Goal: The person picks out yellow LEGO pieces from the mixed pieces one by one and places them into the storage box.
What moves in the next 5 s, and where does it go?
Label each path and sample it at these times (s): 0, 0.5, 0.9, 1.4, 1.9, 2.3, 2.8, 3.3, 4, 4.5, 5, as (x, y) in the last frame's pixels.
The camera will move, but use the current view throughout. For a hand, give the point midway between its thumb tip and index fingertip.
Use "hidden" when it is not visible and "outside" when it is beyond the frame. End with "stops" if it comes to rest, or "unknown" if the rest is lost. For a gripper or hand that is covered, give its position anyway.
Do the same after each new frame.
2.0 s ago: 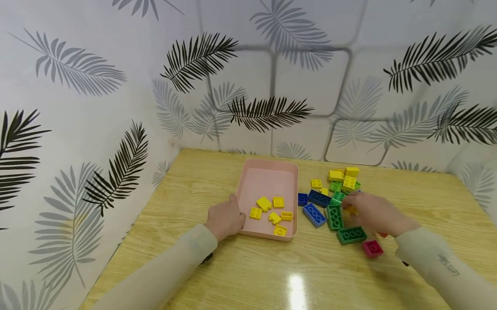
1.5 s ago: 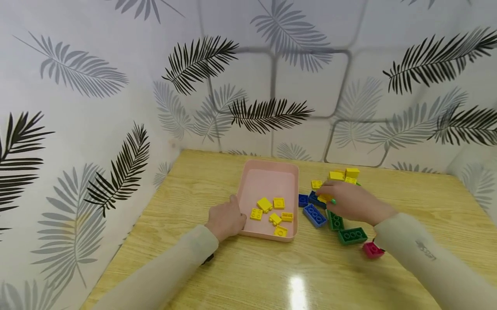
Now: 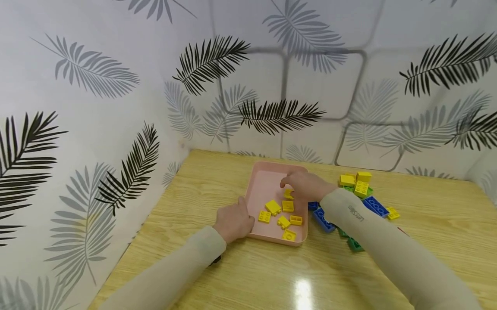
small narrow yellow LEGO brick: (335, 195) (335, 195) (335, 195) (335, 195) (334, 196) (332, 192) (312, 186) (286, 191) (279, 197) stops
right hand: (285, 190) (299, 187) (319, 188) (327, 193) (327, 194) (326, 190) (306, 186) (284, 191) (280, 192) (296, 186) (317, 184)

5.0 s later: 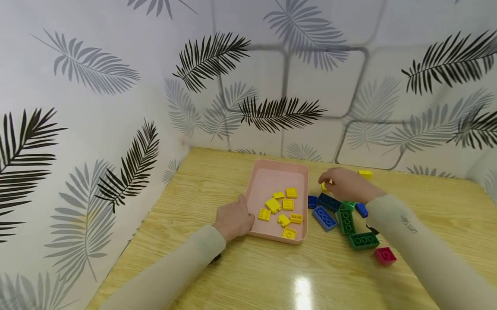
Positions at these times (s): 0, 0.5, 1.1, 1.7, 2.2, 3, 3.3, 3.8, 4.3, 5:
small yellow LEGO brick: (393, 213) (393, 213) (393, 212) (392, 211) (391, 205) (318, 198) (302, 198) (297, 208) stops
right hand: (317, 182) (344, 190) (372, 202) (379, 210) (378, 204) (312, 197) (295, 197) (294, 201) (302, 198) (335, 192)

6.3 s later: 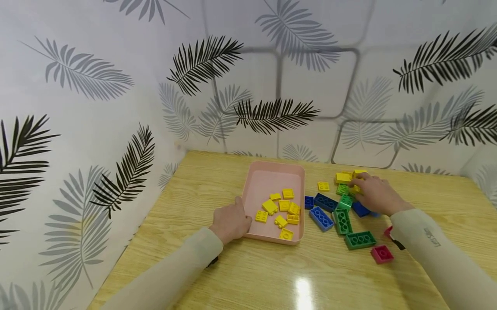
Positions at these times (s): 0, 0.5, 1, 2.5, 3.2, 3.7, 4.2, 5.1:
long yellow LEGO brick: (356, 187) (352, 187) (324, 194) (269, 227) stops
right hand: (344, 188) (342, 188) (317, 193) (275, 217) (316, 188) (334, 177) (342, 175) (349, 179)

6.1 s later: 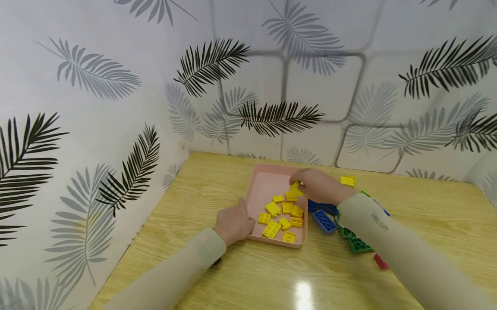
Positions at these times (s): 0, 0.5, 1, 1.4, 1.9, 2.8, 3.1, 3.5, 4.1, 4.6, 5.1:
tall yellow LEGO brick: (296, 189) (269, 195) (262, 195) stops
tall yellow LEGO brick: (347, 181) (347, 181) (347, 181) (347, 181) (346, 182) (343, 185) (342, 182) (314, 177) (282, 182) (278, 187) (278, 187)
right hand: (291, 185) (266, 190) (267, 190) (290, 180) (322, 174) (336, 184) (333, 181) (307, 177) (278, 183) (277, 182) (300, 174)

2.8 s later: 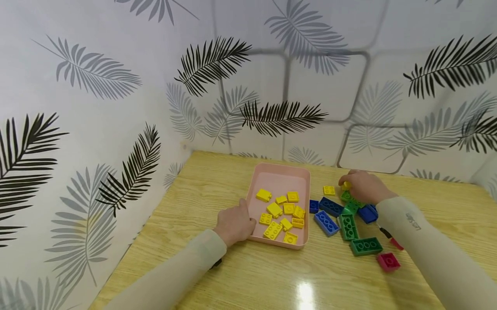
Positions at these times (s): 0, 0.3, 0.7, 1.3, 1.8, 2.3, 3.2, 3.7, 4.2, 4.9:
tall yellow LEGO brick: (346, 185) (344, 182) (316, 177) (284, 183) (279, 188) stops
small yellow LEGO brick: hidden hidden hidden (349, 179) (349, 179) (349, 179) (349, 179) (347, 180) (351, 180) (330, 181)
right hand: (338, 184) (335, 182) (308, 177) (280, 183) (279, 182) (301, 175) (332, 176) (336, 179) (339, 181) (320, 181)

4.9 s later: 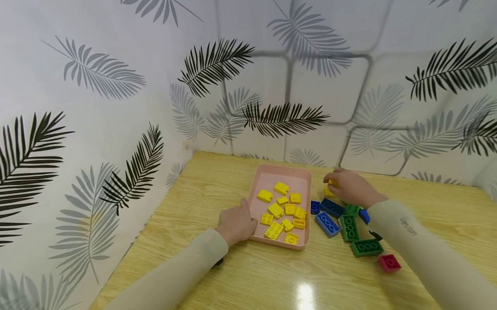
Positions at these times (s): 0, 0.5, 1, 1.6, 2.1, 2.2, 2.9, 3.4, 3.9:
small yellow LEGO brick: (332, 183) (303, 184) (297, 188) (300, 189) (300, 189) (300, 189) (300, 189) (300, 189) hidden
flat square yellow LEGO brick: (328, 192) (328, 192) (328, 192) (328, 192) (328, 192) (328, 192) (327, 191) (305, 186) (280, 196)
right hand: (321, 183) (296, 185) (293, 185) (312, 177) (322, 185) (322, 187) (319, 188) (300, 186) (278, 193)

